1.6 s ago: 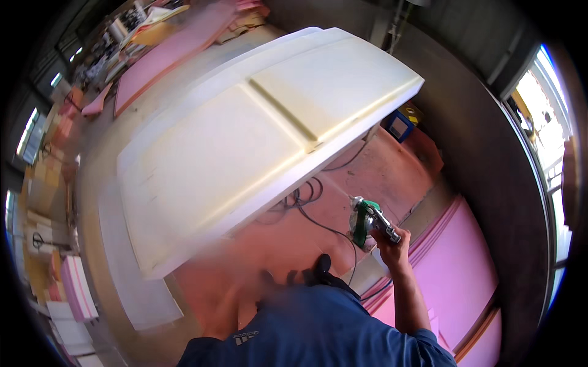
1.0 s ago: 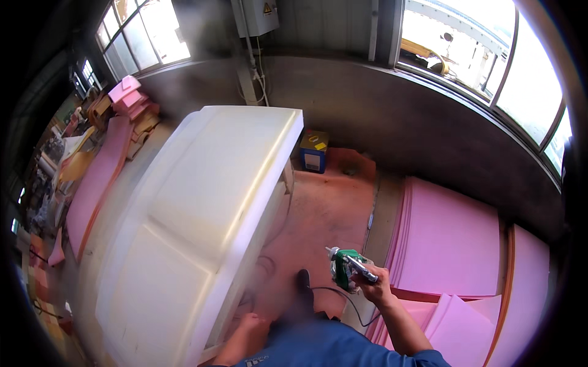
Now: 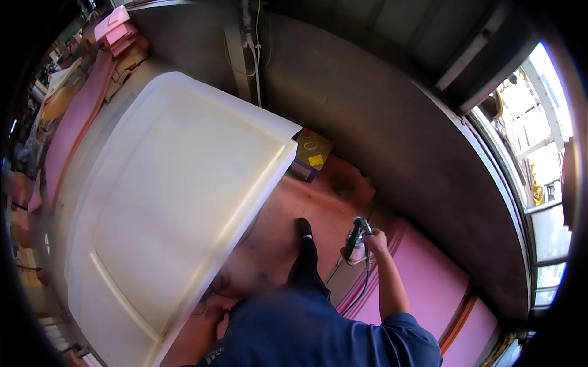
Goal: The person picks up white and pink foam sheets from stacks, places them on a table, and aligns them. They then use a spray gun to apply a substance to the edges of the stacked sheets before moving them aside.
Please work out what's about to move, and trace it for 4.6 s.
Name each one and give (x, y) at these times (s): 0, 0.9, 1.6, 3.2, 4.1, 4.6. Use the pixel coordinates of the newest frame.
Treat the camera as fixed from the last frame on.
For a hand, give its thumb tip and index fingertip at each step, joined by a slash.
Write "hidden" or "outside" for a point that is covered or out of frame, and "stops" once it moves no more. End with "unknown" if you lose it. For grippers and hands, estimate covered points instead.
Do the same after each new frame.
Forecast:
green and silver spray gun: (356, 240) (322, 156) (323, 156) (327, 153) hidden hidden
left hand: (227, 313)/(222, 311) (272, 319)/(266, 322) (275, 315)/(270, 319) (280, 294)/(275, 295) outside outside
right hand: (367, 239)/(368, 235) (331, 166)/(333, 160) (332, 168)/(335, 159) (317, 186)/(318, 180) (229, 315)/(224, 308) (212, 358)/(212, 357)

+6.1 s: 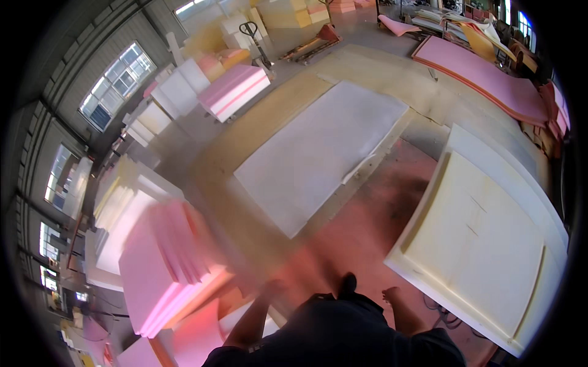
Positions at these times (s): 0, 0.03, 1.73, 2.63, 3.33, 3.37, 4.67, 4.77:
white foam block with cream top layer: (478, 237) (478, 237) (485, 229) (484, 218) (471, 230) (471, 232) (473, 239) (473, 239)
left hand: (289, 288)/(285, 284) (284, 285)/(280, 282) (423, 144)/(424, 145) (433, 119)/(439, 126) (412, 131)/(411, 140) (410, 133)/(409, 142) (337, 239)/(342, 245) (328, 254)/(330, 262)
right hand: (382, 296)/(382, 297) (378, 296)/(378, 297) (383, 272)/(387, 272) (364, 308)/(373, 304) (359, 258)/(364, 261) (359, 257)/(365, 261) (259, 248)/(260, 243) (261, 251)/(261, 248)

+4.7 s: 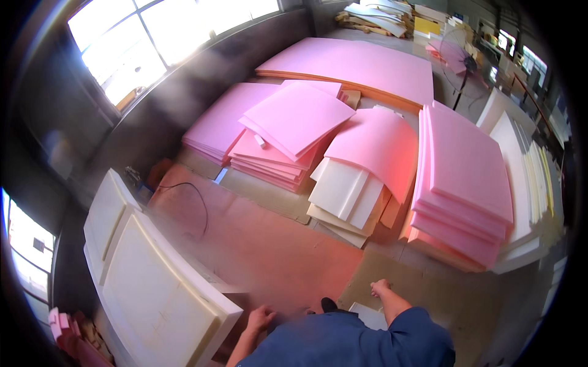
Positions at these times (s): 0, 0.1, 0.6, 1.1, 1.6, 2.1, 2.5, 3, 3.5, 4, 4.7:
pink foam sheet: (299, 117) (299, 117) (299, 117) (299, 117) (299, 117) (299, 117) (299, 117) (299, 117) (299, 117) (297, 116) (293, 106)
left hand: (275, 313)/(272, 307) (279, 298)/(277, 291) (270, 234)/(271, 231) (242, 189)/(242, 192) (233, 163)/(229, 168) (216, 152)/(218, 149) (200, 100)/(210, 103) (222, 92)/(226, 92) (247, 110)/(249, 113) (210, 166)/(209, 170) (212, 177)/(210, 181)
right hand: (371, 285)/(371, 291) (369, 283)/(369, 286) (321, 224)/(322, 226) (316, 189)/(318, 190) (275, 155)/(276, 156) (283, 152)/(287, 156) (282, 173)/(282, 180) (291, 171)/(291, 175) (302, 167)/(305, 171) (307, 145)/(317, 152) (306, 117)/(309, 121)

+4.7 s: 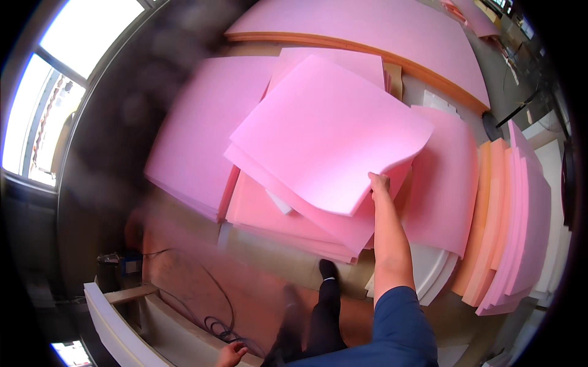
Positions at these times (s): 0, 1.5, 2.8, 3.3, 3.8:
pink foam sheet: (329, 133) (549, 194) (103, 148) (178, 209) (104, 289)
left hand: (247, 349)/(242, 344) (347, 262)/(346, 248) (87, 355)/(69, 340) (150, 351)/(151, 346) outside

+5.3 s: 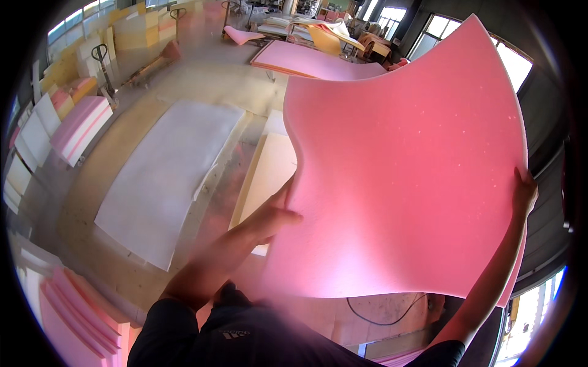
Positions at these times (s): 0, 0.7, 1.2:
pink foam sheet: (404, 183) (364, 144) (356, 143)
left hand: (302, 222)/(308, 172) (277, 172)/(288, 138) (274, 170)/(283, 135)
right hand: (518, 169)/(524, 168) (487, 118)/(499, 120) (476, 109)/(486, 108)

